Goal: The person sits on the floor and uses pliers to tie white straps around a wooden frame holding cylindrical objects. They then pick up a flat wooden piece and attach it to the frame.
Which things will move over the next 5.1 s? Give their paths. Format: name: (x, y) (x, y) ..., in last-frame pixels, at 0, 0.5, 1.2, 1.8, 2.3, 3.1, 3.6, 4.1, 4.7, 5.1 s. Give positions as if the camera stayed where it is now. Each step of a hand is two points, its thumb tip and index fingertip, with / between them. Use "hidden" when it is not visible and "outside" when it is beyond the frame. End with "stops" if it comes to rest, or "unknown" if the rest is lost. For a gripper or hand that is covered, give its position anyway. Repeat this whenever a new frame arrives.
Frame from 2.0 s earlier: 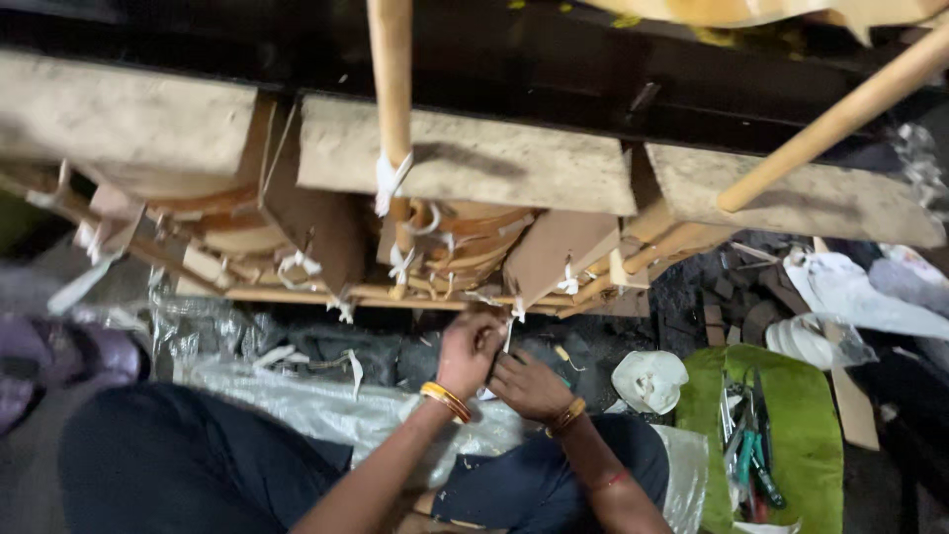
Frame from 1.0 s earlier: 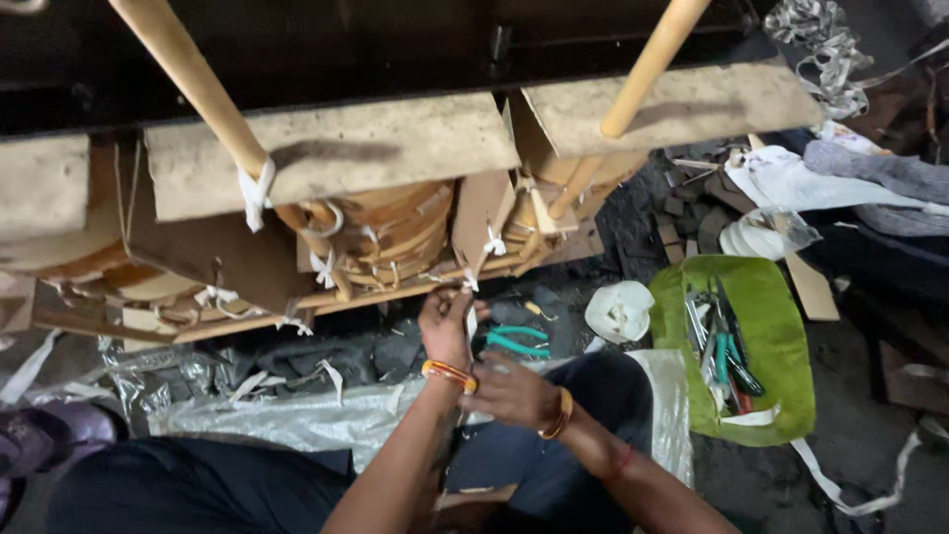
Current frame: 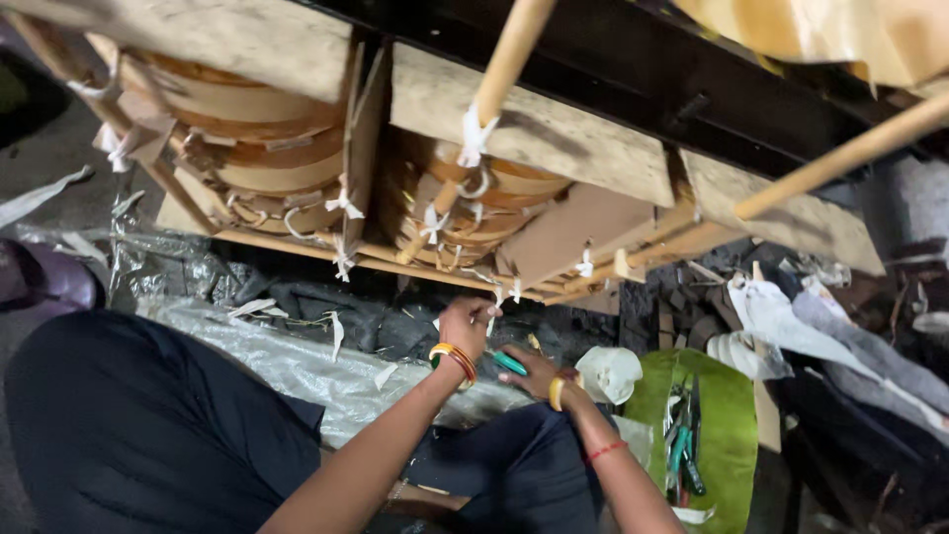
teal-handled cutting pliers: (507, 360) (521, 326) (511, 326) (521, 366) (530, 406) stops
long white cloth strap: (491, 319) (478, 334) (471, 333) (520, 342) (682, 310) (652, 308) (631, 301) (630, 311) (628, 336) (626, 295)
left hand: (493, 308)/(494, 309) (489, 312)/(495, 319) (485, 320)/(488, 324) (528, 341)/(533, 334) (660, 320)/(681, 263) (615, 349)/(603, 343) (619, 285)/(619, 254) (619, 315)/(630, 323) (626, 306)/(626, 309) (617, 307)/(617, 312)
right hand: (504, 380)/(502, 351) (517, 341)/(520, 332) (509, 336)/(511, 321) (518, 378)/(512, 364) (676, 287)/(689, 272) (640, 313)/(637, 303) (627, 294)/(622, 290) (650, 317)/(647, 311) (639, 347)/(633, 341) (627, 314)/(622, 299)

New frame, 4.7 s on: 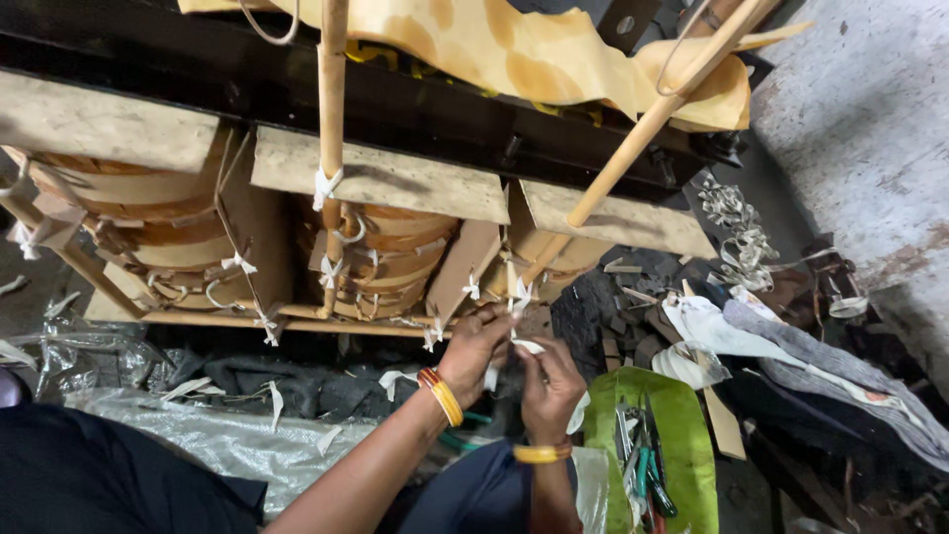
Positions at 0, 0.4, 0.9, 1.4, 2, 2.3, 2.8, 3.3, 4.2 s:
long white cloth strap: (519, 341) (516, 306) (529, 317) (535, 290) (526, 335) (518, 340) (509, 338) (540, 318) (510, 336)
left hand: (512, 315)/(515, 318) (510, 319)/(511, 323) (508, 340)/(513, 328) (480, 339)/(498, 310) (523, 342)/(520, 316) (504, 320)/(502, 304) (504, 328)/(521, 296) (496, 341)/(506, 323) (513, 308)/(521, 312)
right hand: (529, 349)/(525, 345) (520, 323)/(514, 311) (537, 329)/(529, 337) (571, 278)/(557, 294) (528, 337)/(523, 312) (532, 322)/(525, 313) (516, 325)/(516, 313) (559, 298)/(554, 291) (447, 457)/(445, 434)

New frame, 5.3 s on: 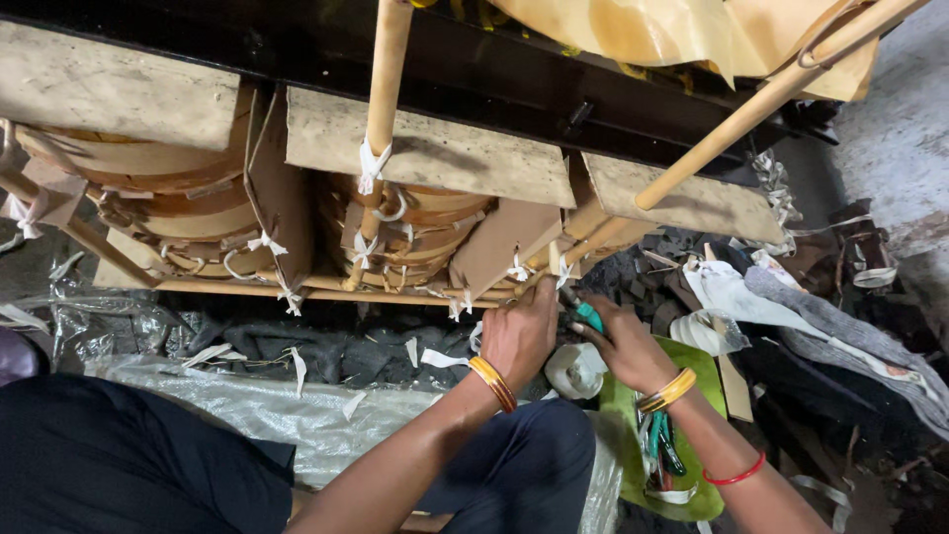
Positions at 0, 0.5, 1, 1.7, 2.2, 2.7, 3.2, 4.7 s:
teal-handled cutting pliers: (584, 311) (582, 310) (490, 443) stops
long white cloth strap: (445, 359) (469, 328) (508, 339) (686, 369) (661, 337) (652, 322) (651, 241) (603, 332)
left hand: (555, 300)/(548, 292) (541, 308)/(546, 297) (511, 340)/(519, 342) (682, 212)/(738, 159) (643, 217)/(661, 193) (618, 295)/(624, 256) (601, 234)/(590, 213) (627, 261)/(632, 269)
right hand: (576, 329)/(575, 301) (574, 325)/(582, 317) (511, 393)/(505, 342) (695, 209)/(698, 187) (667, 225)/(672, 191) (654, 257)/(662, 246) (636, 253)/(641, 242) (656, 258)/(633, 256)

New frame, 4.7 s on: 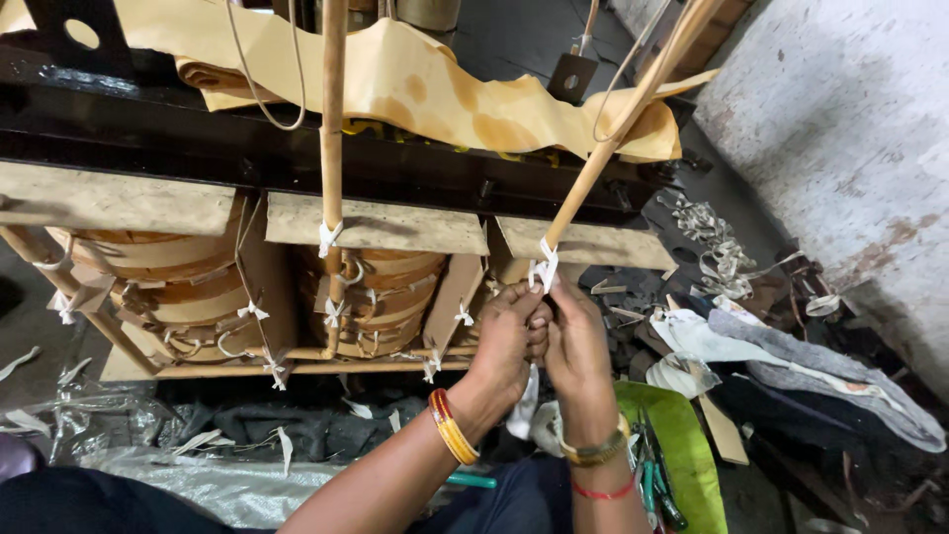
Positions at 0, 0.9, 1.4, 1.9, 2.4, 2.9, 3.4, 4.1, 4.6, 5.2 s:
teal-handled cutting pliers: (472, 479) (472, 479) (472, 479) (472, 479) (472, 479) (472, 479) (472, 479) (472, 479) (472, 479) (514, 431)
long white cloth strap: (531, 349) (570, 263) (567, 257) (551, 295) (541, 286) (539, 303) (544, 287) (574, 285) (536, 291) (532, 295)
left hand: (536, 288)/(541, 293) (529, 302)/(526, 293) (519, 306)/(507, 307) (547, 312)/(546, 298) (527, 271)/(537, 248) (522, 304)/(521, 290) (514, 316)/(523, 289) (506, 330)/(512, 309) (520, 299)/(518, 276) (556, 274)/(537, 275)
right hand: (556, 282)/(542, 285) (592, 243)/(584, 261) (599, 234)/(590, 234) (574, 302)/(555, 280) (565, 282)/(562, 275) (564, 288)/(558, 284) (557, 293)/(564, 278) (631, 226)/(609, 235) (588, 349)/(580, 349) (441, 477)/(446, 451)

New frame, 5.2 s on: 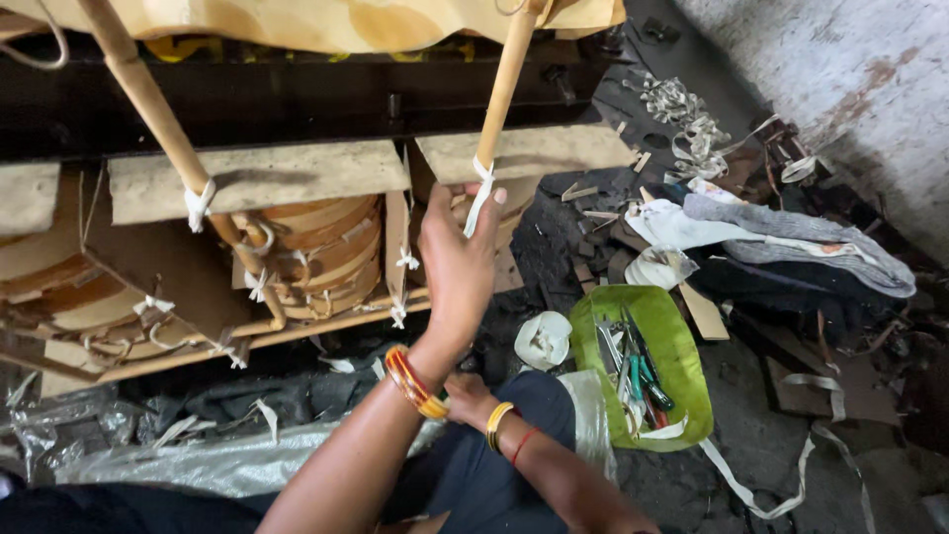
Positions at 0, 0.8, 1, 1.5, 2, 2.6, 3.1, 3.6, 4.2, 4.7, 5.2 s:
teal-handled cutting pliers: (488, 346) (542, 273) (538, 238) (536, 214) (531, 206) (481, 361) (418, 425) (418, 425) (418, 425) (438, 405) (612, 296)
long white cloth strap: (476, 215) (412, 312) (492, 198) (396, 291) (440, 214) (408, 285) (368, 376) (497, 364) (637, 341) (620, 335) (620, 335)
left hand: (498, 186)/(478, 190) (489, 204)/(482, 200) (490, 210)/(487, 201) (486, 211)/(479, 194) (494, 214)/(480, 206) (412, 284)/(406, 280) (319, 368)/(343, 346) (429, 361)/(441, 350) (351, 447)/(353, 430) (432, 431)/(424, 399) (618, 316)/(595, 310)
right hand: (432, 400)/(433, 376) (532, 302)/(518, 287) (525, 269)/(517, 244) (527, 238)/(527, 208) (519, 233)/(517, 207) (481, 378)/(479, 365) (423, 365)/(421, 351) (524, 374)/(513, 365) (599, 352)/(601, 343) (547, 332)/(551, 332) (530, 334)/(539, 324)

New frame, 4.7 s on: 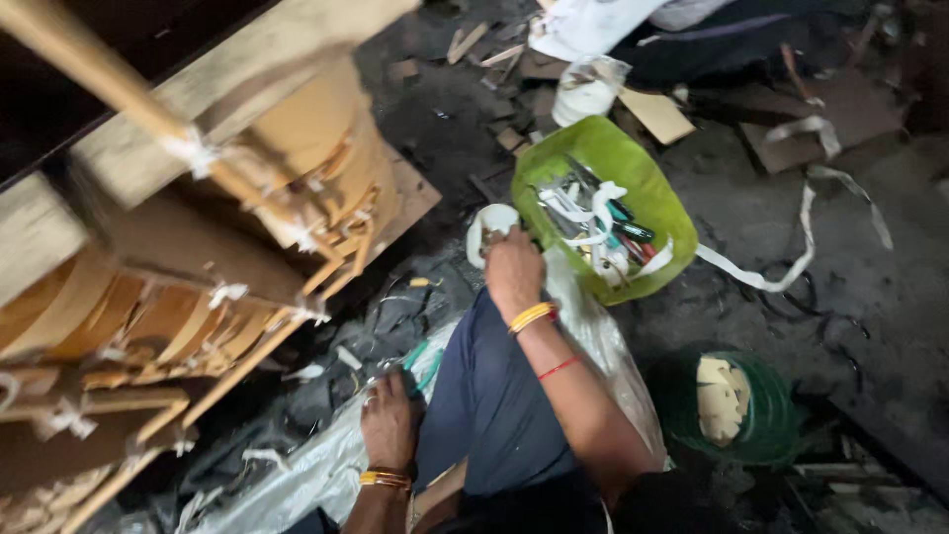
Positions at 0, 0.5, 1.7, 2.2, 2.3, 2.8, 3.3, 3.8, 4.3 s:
teal-handled cutting pliers: (418, 365) (544, 179) hidden hidden hidden hidden hidden hidden hidden
tan paper strip: outside outside outside (320, 386) (407, 394) (380, 398) (362, 354) (436, 343) (476, 338)
left hand: (417, 400)/(394, 373) (551, 210)/(527, 208) outside (398, 475)/(402, 458) (383, 444)/(390, 431) (305, 442)/(323, 407) (286, 358)/(308, 365) (395, 340)/(363, 287) (454, 345)/(450, 289)
right hand: (495, 247)/(500, 244) (474, 259)/(481, 243) (468, 247)/(473, 235) (436, 257)/(443, 222) (427, 304)/(407, 268) (472, 278)/(460, 274) (509, 244)/(504, 227) (566, 295)/(558, 283) (591, 302)/(582, 290)

